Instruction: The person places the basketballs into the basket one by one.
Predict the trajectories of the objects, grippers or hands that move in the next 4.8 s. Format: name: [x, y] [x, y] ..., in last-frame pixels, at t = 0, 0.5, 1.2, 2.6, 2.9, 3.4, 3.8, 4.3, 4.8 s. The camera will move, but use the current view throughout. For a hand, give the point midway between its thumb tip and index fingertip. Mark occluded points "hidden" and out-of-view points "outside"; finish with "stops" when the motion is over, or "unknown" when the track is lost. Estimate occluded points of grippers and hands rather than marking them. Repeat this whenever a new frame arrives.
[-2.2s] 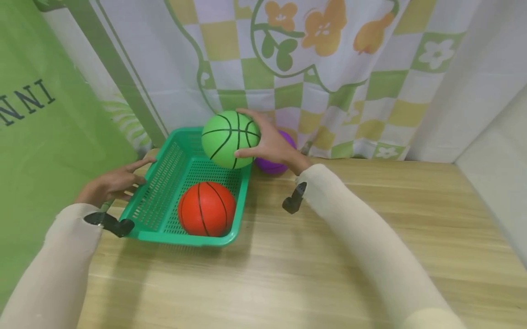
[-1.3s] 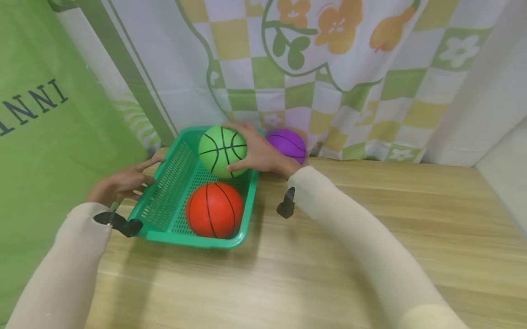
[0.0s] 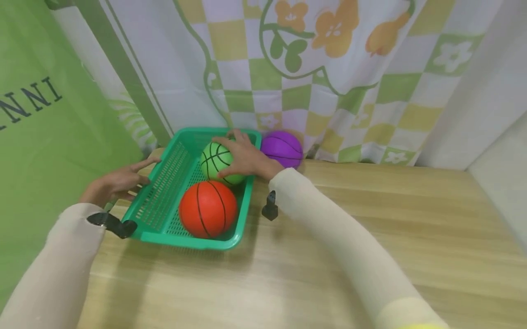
right hand: [217, 158] [218, 161] [220, 160] [267, 161] [277, 162] [296, 168] [306, 170] [320, 171] [321, 168]

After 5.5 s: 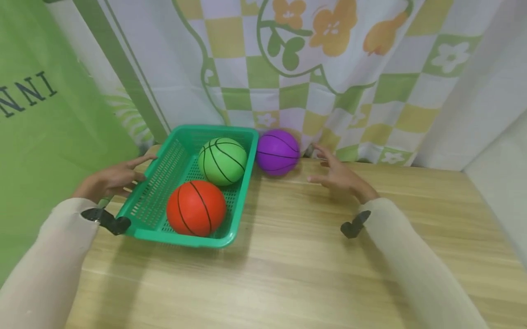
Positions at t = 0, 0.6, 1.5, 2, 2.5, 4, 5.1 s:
purple basketball: [278, 153] [278, 153] [278, 152] [278, 152] [277, 155] [284, 172] [264, 152]
right hand: [313, 161] [300, 153] [286, 146] [284, 145] [282, 149] [290, 165] [271, 144]

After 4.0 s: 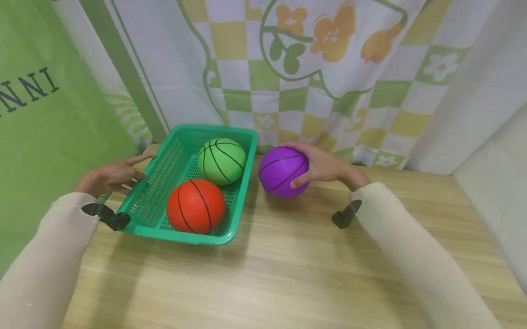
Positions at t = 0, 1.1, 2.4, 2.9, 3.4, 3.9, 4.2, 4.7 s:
purple basketball: [284, 172] [266, 152] [228, 145] [202, 141] [182, 143] [161, 157] [164, 160] [166, 159]
right hand: [289, 165] [272, 145] [234, 138] [208, 135] [188, 138] [168, 152] [169, 158] [170, 161]

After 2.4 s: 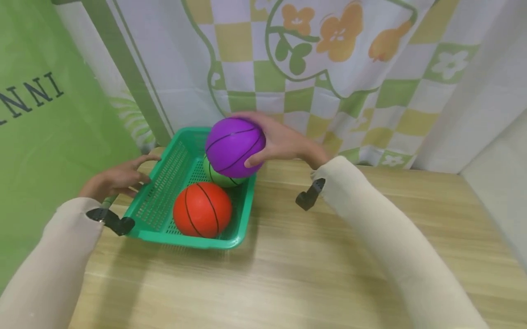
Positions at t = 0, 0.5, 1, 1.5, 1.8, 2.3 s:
purple basketball: [236, 147] [209, 143] [188, 146] [167, 160] [170, 162] [172, 162]
right hand: [241, 140] [215, 137] [194, 140] [174, 155] [175, 161] [175, 164]

